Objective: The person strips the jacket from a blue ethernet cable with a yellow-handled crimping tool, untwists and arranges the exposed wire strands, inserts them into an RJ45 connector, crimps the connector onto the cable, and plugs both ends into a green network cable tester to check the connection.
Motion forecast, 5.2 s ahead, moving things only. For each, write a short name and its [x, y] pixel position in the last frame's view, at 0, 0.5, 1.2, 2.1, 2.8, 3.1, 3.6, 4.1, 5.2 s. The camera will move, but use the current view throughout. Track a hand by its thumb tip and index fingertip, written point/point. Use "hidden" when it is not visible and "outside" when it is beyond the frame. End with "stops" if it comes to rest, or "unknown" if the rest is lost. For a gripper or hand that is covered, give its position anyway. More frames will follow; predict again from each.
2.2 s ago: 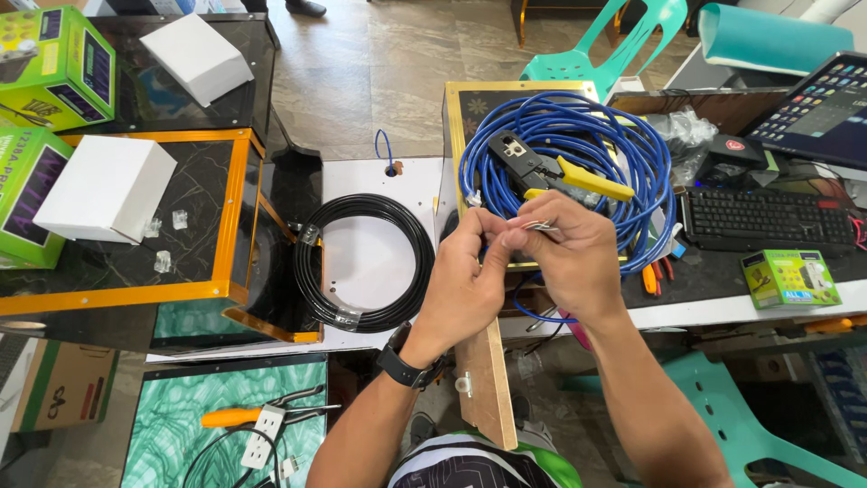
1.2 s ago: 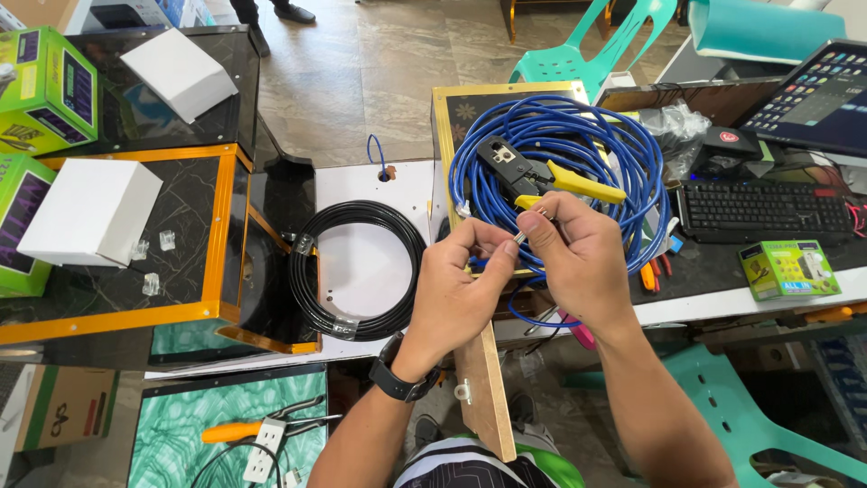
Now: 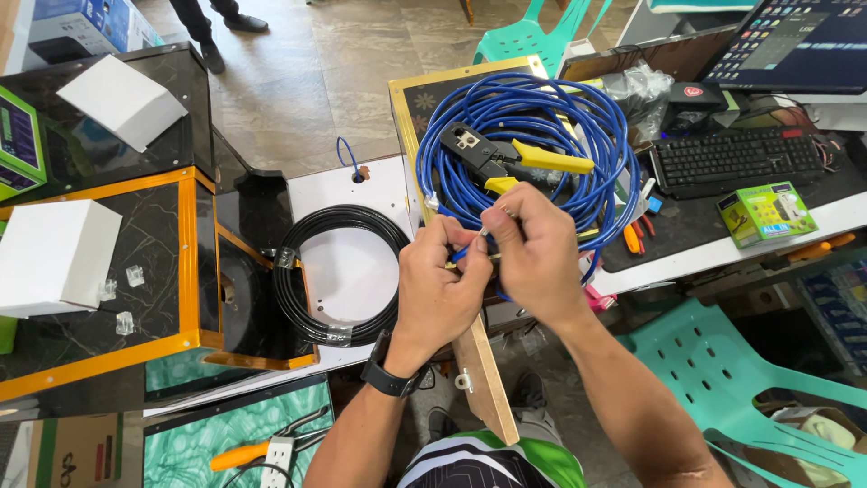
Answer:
blue ethernet cable: [466, 248] [478, 268] [511, 252] [543, 241] [525, 221] [528, 216] [542, 225] stops
left hand: [483, 240]/[467, 243] [487, 273]/[484, 266] [519, 251]/[514, 247] [559, 238]/[550, 239] [537, 222]/[527, 220] [535, 215]/[526, 214] [554, 223]/[543, 220] [561, 224]/[551, 220] [561, 220]/[549, 216]
right hand: [487, 212]/[499, 221] [498, 239]/[500, 255] [519, 227]/[522, 240] [549, 217]/[548, 229] [545, 189]/[543, 206] [575, 188]/[554, 202] [568, 219]/[560, 212] [574, 218]/[566, 212] [573, 216]/[563, 206]

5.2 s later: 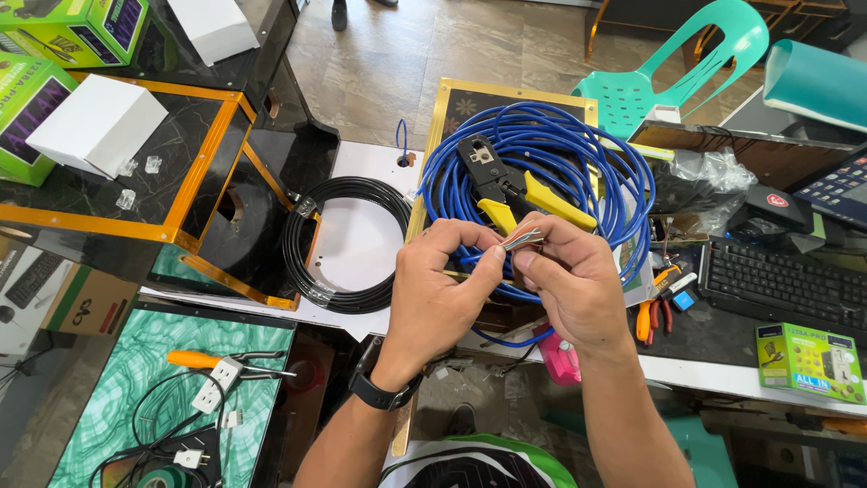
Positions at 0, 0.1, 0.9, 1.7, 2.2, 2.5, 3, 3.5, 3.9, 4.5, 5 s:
blue ethernet cable: [490, 252] [490, 251] [487, 246] [463, 217] [466, 211] [474, 209] [474, 206] [473, 207] [470, 206] [470, 207] [466, 214]
yellow-handled crimping tool: [511, 187] [511, 187] [511, 187] [511, 189] [522, 160] [521, 162] [512, 177] [505, 178] [501, 178] stops
left hand: [498, 253]/[492, 245] [497, 252]/[491, 245] [495, 247]/[491, 239] [466, 216]/[469, 215] [475, 211]/[474, 207] [484, 208]/[483, 205] [486, 203]/[480, 198] [485, 206]/[480, 199] [482, 203]/[477, 197] [454, 184]/[479, 195] [483, 208]/[479, 204]
right hand: [522, 257]/[516, 243] [522, 256]/[515, 242] [523, 252]/[514, 240] [505, 250]/[539, 174] [572, 208]/[520, 176] [533, 240]/[508, 191] [520, 242]/[510, 227] [512, 244]/[497, 210] [507, 242]/[491, 204] [495, 231]/[495, 214] [495, 238]/[489, 209]

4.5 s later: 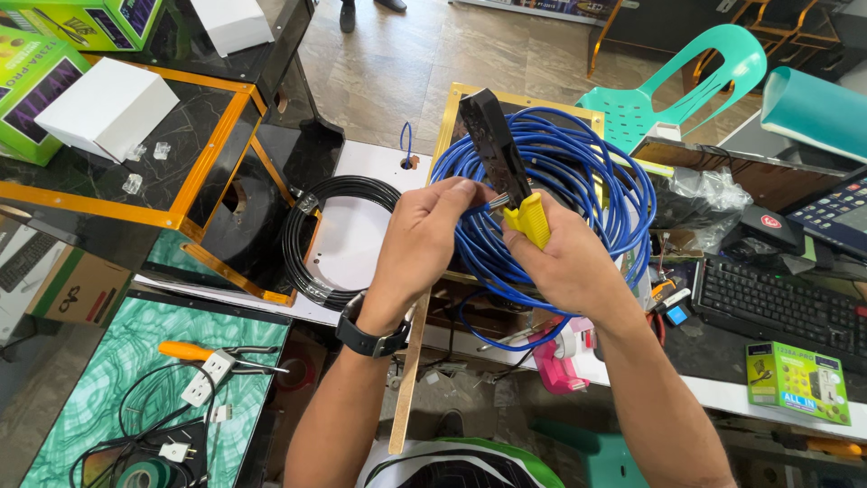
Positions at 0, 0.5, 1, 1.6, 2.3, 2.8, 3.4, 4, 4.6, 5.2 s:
blue ethernet cable: [482, 207] [478, 214] [475, 212] [477, 220] [475, 224] [469, 231] [419, 228] [354, 245] stops
yellow-handled crimping tool: [512, 182] [508, 184] [505, 186] [506, 193] [502, 196] [512, 186] [496, 192] [481, 185] stops
left hand: [468, 183]/[491, 196] [495, 209]/[491, 205] [490, 207]/[490, 204] [484, 219]/[489, 225] [488, 220]/[483, 224] [478, 230]/[476, 232] [425, 226]/[431, 227] [326, 227]/[331, 219] [296, 218]/[315, 194] [327, 221]/[332, 216]
right hand: [505, 232]/[505, 216] [504, 240]/[499, 210] [503, 238]/[502, 217] [499, 244]/[499, 217] [501, 244]/[503, 221] [507, 240]/[539, 164] [470, 192]/[484, 148] [162, 193]/[157, 187] [87, 189]/[40, 178] [199, 154]/[191, 145]

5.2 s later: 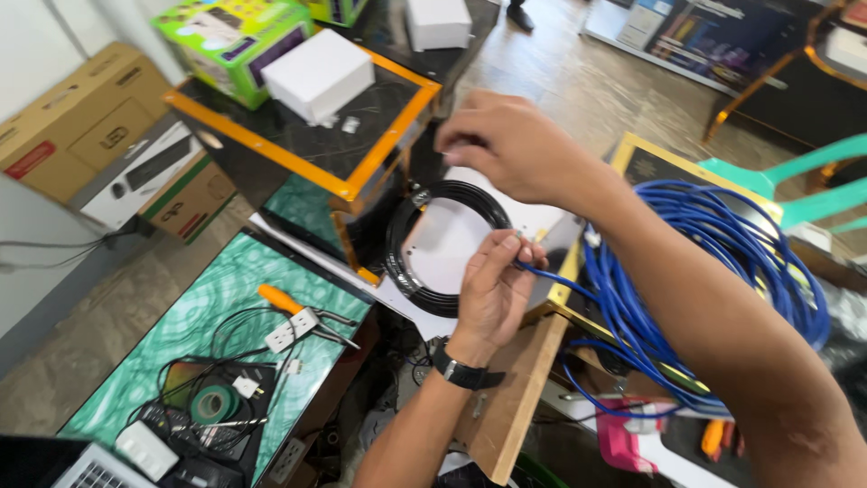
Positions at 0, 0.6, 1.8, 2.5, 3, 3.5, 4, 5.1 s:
blue ethernet cable: [535, 270] [609, 273] [656, 296] [654, 290] [658, 289] [659, 289] [601, 266] [514, 259]
clear RJ45 connector: hidden [640, 258] [663, 291] [661, 287] [660, 282] [657, 277] hidden hidden
left hand: [510, 242]/[515, 239] [623, 272]/[623, 270] [676, 299]/[661, 251] [677, 301]/[662, 247] [684, 301]/[684, 259] [652, 256]/[689, 269] [601, 218]/[614, 217] [479, 261]/[502, 253]
right hand: [446, 155]/[442, 145] [666, 260]/[654, 246] [707, 297]/[704, 285] [700, 289]/[697, 281] [694, 285]/[694, 280] [685, 279]/[692, 272] [593, 278]/[606, 263] [535, 281]/[528, 260]

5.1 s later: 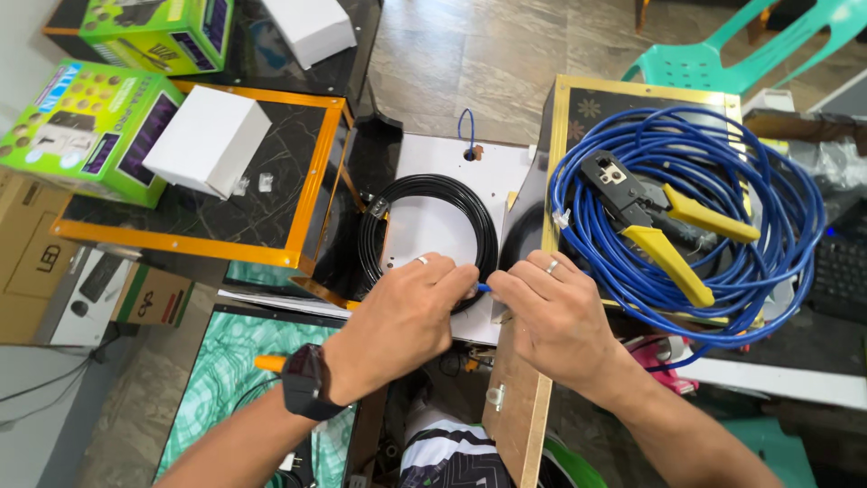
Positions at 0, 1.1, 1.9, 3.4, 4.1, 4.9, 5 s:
blue ethernet cable: [482, 287] [544, 296] [549, 302] [541, 279] [658, 265] [705, 256] [704, 255]
yellow-handled crimping tool: [643, 213] [643, 213] [643, 213] [643, 213] [729, 193] [796, 289] [797, 287]
clear RJ45 connector: hidden [529, 292] hidden [514, 268] [674, 251] hidden hidden
left hand: [447, 302]/[468, 287] [528, 325]/[526, 276] [532, 311]/[540, 287] [511, 298]/[503, 248] [668, 269]/[674, 275] [728, 241]/[745, 237] [728, 238]/[742, 235]
right hand: [514, 301]/[497, 286] [548, 298]/[541, 287] [564, 307]/[551, 292] [590, 282]/[609, 227] [740, 271]/[771, 150] [812, 365]/[826, 286] [818, 362]/[836, 281]

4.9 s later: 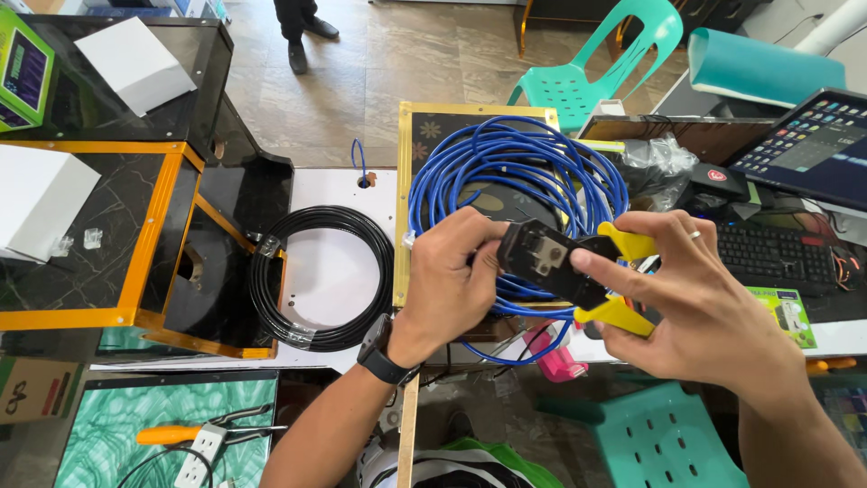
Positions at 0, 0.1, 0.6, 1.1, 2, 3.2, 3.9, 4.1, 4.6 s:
blue ethernet cable: [485, 252] [486, 252] [480, 248] [466, 249] [468, 250] [495, 265] [441, 357] [435, 376] outside
yellow-handled crimping tool: [576, 268] [574, 267] [563, 252] [536, 255] [532, 252] [562, 219] [532, 235] [523, 231] [523, 231]
clear RJ45 connector: hidden hidden hidden hidden [497, 251] [492, 252] [432, 383] [431, 399] hidden
left hand: [501, 236]/[509, 231] [502, 234]/[509, 229] [490, 253]/[506, 229] [469, 234]/[471, 220] [474, 232]/[476, 224] [503, 255]/[502, 235] [419, 397]/[426, 366] [425, 414]/[420, 392] outside
right hand: [595, 333]/[576, 264] [595, 329]/[579, 258] [598, 292]/[561, 243] [577, 277]/[537, 225] [560, 247]/[569, 218] [624, 234]/[601, 162] [552, 285]/[551, 213] [524, 305]/[532, 241] outside

